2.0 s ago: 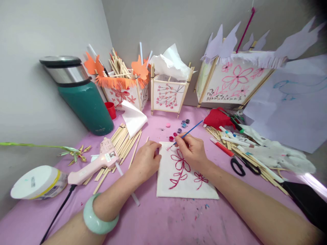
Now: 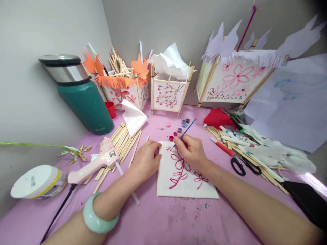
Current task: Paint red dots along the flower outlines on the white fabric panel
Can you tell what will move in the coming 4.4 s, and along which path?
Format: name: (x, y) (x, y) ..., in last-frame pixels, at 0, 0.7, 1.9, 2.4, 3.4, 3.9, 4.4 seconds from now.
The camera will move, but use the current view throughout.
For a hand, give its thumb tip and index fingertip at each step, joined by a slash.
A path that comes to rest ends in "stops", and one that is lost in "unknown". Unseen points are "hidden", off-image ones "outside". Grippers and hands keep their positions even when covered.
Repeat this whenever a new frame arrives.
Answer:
thin blue paintbrush: (184, 134) (183, 135) (191, 128) (188, 133) (185, 134) stops
right hand: (176, 139)/(176, 146) (175, 140)/(174, 148) (181, 132)/(178, 135) (179, 137)/(178, 144) (177, 138)/(176, 145) stops

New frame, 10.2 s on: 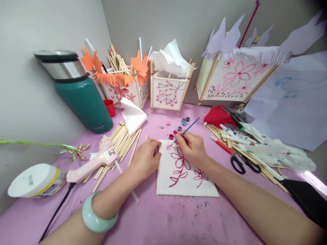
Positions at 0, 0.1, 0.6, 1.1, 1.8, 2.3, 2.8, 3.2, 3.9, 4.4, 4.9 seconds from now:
thin blue paintbrush: (184, 133) (184, 132) (184, 133) (183, 134) (186, 132) (186, 131) (184, 132) (184, 132) (191, 126) (188, 130) (186, 131)
right hand: (177, 136)/(177, 143) (177, 136)/(178, 143) (176, 136)/(177, 143) (175, 137)/(174, 142) (177, 137)/(176, 142) (177, 136)/(176, 140) (176, 137)/(175, 142) (177, 137)/(177, 143) (181, 130)/(179, 133) (179, 134)/(179, 138) (177, 136)/(177, 141)

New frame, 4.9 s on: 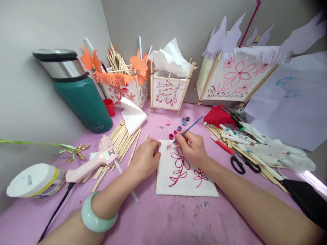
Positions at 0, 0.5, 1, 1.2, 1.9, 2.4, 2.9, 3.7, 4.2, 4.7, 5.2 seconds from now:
thin blue paintbrush: (185, 131) (184, 132) (185, 131) (185, 131) (186, 131) (185, 131) (184, 132) (192, 126) (198, 124) (186, 131) (186, 131)
right hand: (177, 136)/(177, 141) (176, 136)/(176, 142) (177, 136)/(177, 142) (177, 136)/(178, 142) (178, 135)/(178, 140) (177, 136)/(177, 142) (176, 137)/(175, 142) (180, 130)/(178, 132) (183, 130)/(182, 134) (177, 136)/(177, 140) (177, 136)/(176, 140)

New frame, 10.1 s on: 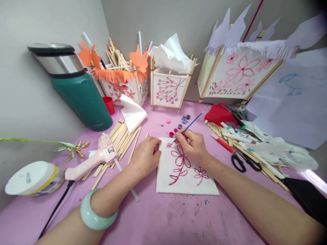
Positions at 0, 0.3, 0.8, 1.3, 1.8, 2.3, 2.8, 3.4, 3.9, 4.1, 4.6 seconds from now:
thin blue paintbrush: (186, 129) (187, 129) (186, 129) (187, 129) (191, 125) (188, 129) (187, 130) (186, 130) (185, 130) (186, 130) (198, 121)
right hand: (177, 135)/(177, 141) (178, 134)/(178, 137) (177, 134)/(178, 142) (178, 133)/(178, 139) (181, 129)/(179, 132) (178, 134)/(176, 139) (177, 135)/(175, 141) (177, 135)/(176, 142) (176, 135)/(175, 142) (176, 135)/(174, 141) (184, 128)/(182, 132)

